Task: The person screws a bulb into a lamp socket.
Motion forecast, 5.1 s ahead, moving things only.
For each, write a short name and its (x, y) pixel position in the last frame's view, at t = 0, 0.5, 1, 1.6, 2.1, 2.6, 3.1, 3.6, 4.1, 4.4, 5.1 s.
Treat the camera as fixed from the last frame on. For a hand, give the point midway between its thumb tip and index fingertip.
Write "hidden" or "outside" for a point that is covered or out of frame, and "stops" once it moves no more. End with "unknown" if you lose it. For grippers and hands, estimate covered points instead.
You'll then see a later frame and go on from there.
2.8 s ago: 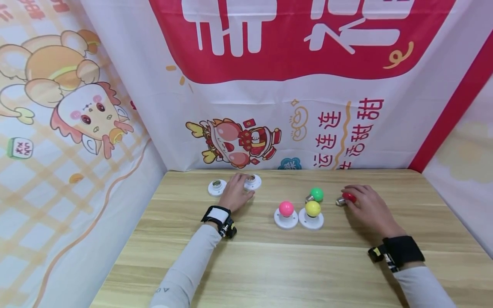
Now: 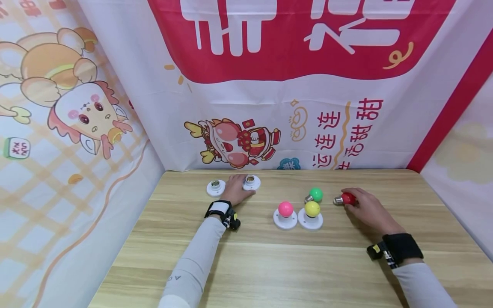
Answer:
red light bulb: (347, 199) (347, 200) (347, 199) (347, 199) (346, 197) (344, 196) (342, 196) (338, 195) (336, 194) (332, 193) (327, 193)
white lamp socket: (251, 182) (250, 183) (250, 184) (249, 185) (250, 187) (255, 192) (259, 194) (265, 198) (268, 200) (269, 201) (275, 204)
left hand: (248, 182) (248, 184) (247, 184) (247, 185) (247, 188) (253, 193) (256, 195) (261, 198) (265, 202) (266, 203) (272, 206)
right hand: (339, 198) (340, 198) (341, 197) (339, 196) (339, 195) (337, 194) (335, 194) (330, 194) (328, 192) (326, 192) (319, 193)

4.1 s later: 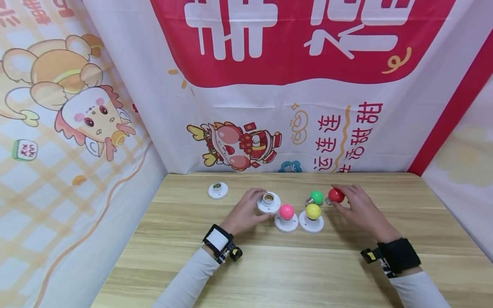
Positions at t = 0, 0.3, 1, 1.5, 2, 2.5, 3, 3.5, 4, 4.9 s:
red light bulb: (336, 196) (333, 195) (328, 195) (323, 196) (319, 196) (314, 197) (310, 198) (307, 202) stops
white lamp socket: (269, 202) (270, 202) (276, 205) (281, 207) (287, 210) (294, 214) (301, 219) stops
left hand: (266, 203) (267, 204) (273, 208) (279, 210) (285, 213) (291, 216) (300, 219) stops
right hand: (328, 194) (326, 194) (319, 195) (315, 196) (311, 197) (307, 197) (304, 199) (299, 203) stops

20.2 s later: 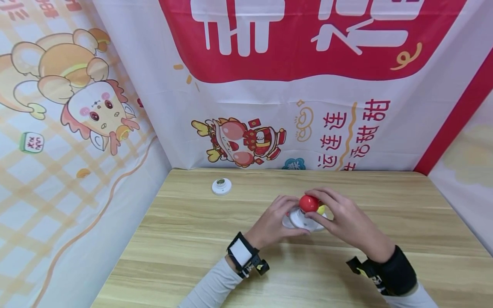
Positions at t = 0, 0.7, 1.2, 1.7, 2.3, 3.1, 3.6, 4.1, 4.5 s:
red light bulb: (308, 204) (309, 204) (309, 209) (307, 210) (302, 206) (302, 203) (300, 202) (296, 200) (287, 201)
white lamp socket: (300, 219) (300, 219) (301, 222) (299, 222) (294, 218) (293, 217) (292, 216) (289, 215) (282, 214)
left hand: (302, 217) (304, 216) (303, 219) (302, 219) (298, 215) (299, 214) (297, 212) (292, 212) (284, 211)
right hand: (303, 207) (303, 207) (300, 209) (299, 211) (296, 208) (293, 205) (291, 202) (290, 202) (282, 203)

